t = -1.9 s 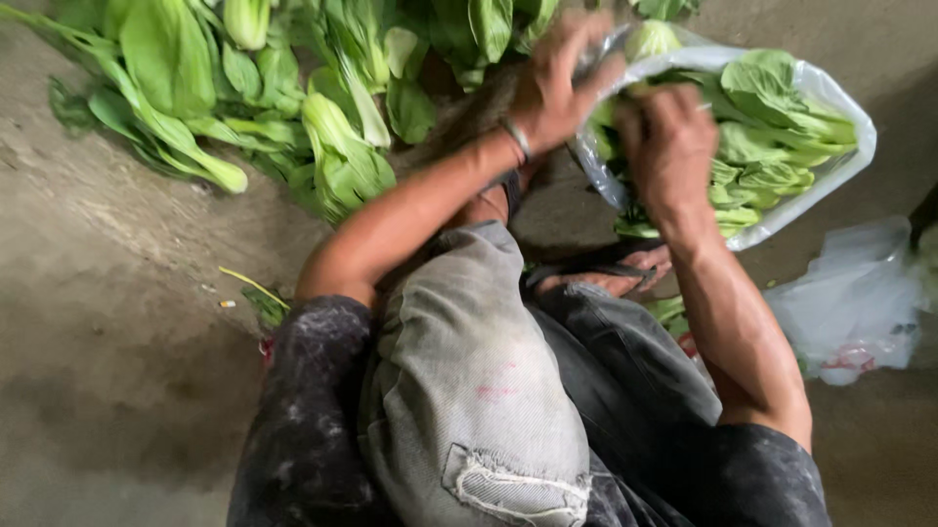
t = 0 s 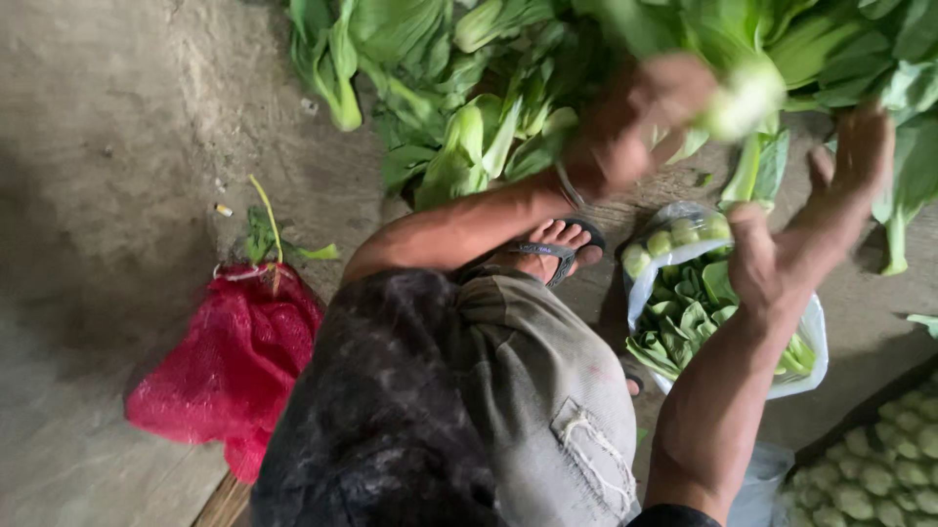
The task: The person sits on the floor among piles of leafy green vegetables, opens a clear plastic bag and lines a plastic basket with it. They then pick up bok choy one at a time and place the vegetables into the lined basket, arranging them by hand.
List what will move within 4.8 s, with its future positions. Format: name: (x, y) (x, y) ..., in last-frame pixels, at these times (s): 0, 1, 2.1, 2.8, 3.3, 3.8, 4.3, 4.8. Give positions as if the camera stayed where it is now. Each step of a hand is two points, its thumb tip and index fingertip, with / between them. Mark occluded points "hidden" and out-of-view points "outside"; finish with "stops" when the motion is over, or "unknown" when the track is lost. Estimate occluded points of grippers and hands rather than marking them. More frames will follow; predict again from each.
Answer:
large green bok choy: (718, 81) (708, 216) (761, 294) (695, 275) (679, 256) (774, 259) (785, 274) (778, 278)
large pale-bulbed bok choy: hidden (605, 69) (717, 245) (652, 240) (623, 238) (757, 284) (783, 312) (721, 295)
small bok choy: hidden hidden (628, 87) (610, 207) (569, 229) (707, 292) (733, 342) (653, 305)
left hand: (713, 137)/(720, 98) (601, 118)/(596, 62) (662, 55)/(645, 38) (624, 283)/(651, 195) (588, 271)/(608, 205) (650, 301)/(707, 256) unknown
right hand: (747, 188)/(858, 126) (685, 246)/(775, 172) (717, 292)/(802, 232) (662, 288)/(711, 238) (544, 273)/(720, 279) (691, 283)/(742, 256) (740, 331)/(812, 269) (692, 316)/(785, 280)

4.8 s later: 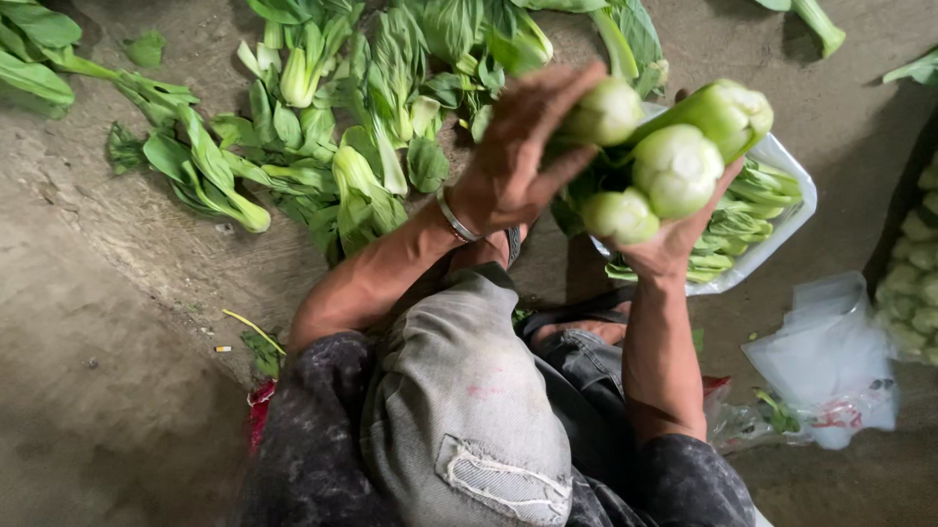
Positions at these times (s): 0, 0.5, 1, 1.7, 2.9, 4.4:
clear plastic bag of bok choy: (718, 217) (718, 217) (718, 217) (718, 217) (691, 193) (695, 193)
large green bok choy: (718, 120) (696, 137) (748, 123) (674, 110) (844, 158) (656, 161)
large pale-bulbed bok choy: (676, 168) (632, 158) (687, 159) (639, 146) (800, 221) (623, 189)
small bok choy: (620, 215) (561, 154) (523, 138) (558, 199) (706, 268) (601, 217)
slender small bok choy: (598, 113) (596, 113) (564, 108) (588, 165) (736, 244) hidden
left hand: (592, 159)/(592, 75) (593, 204)/(587, 94) (563, 180)/(564, 77) (569, 242)/(575, 154) (608, 171)/(593, 154) (636, 127)/(635, 129)
right hand: (652, 206)/(734, 115) (576, 225)/(752, 160) (627, 188)/(820, 129) (560, 233)/(701, 144) (707, 278)/(797, 188) (610, 230)/(676, 156)

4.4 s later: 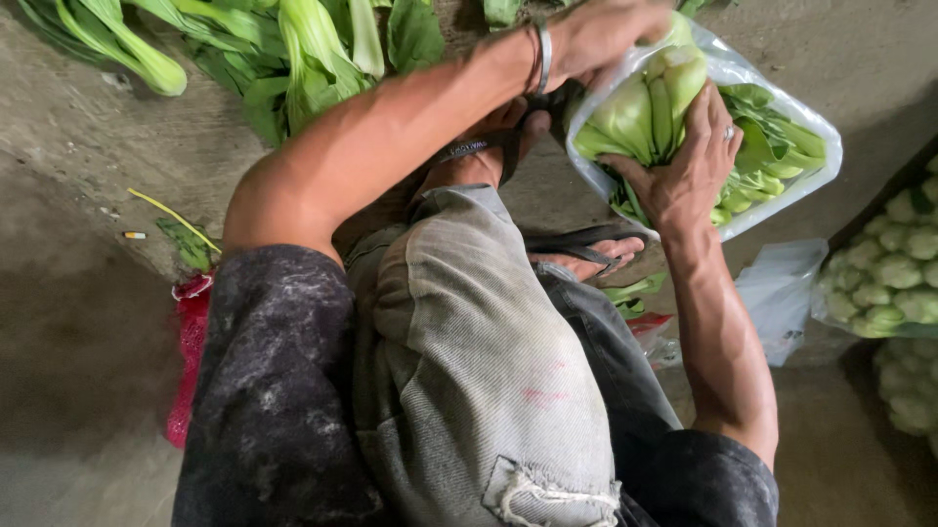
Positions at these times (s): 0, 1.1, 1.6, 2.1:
right hand: (605, 158)/(706, 87) (628, 132)/(710, 55) (655, 105)/(682, 69) (668, 90)/(696, 65)

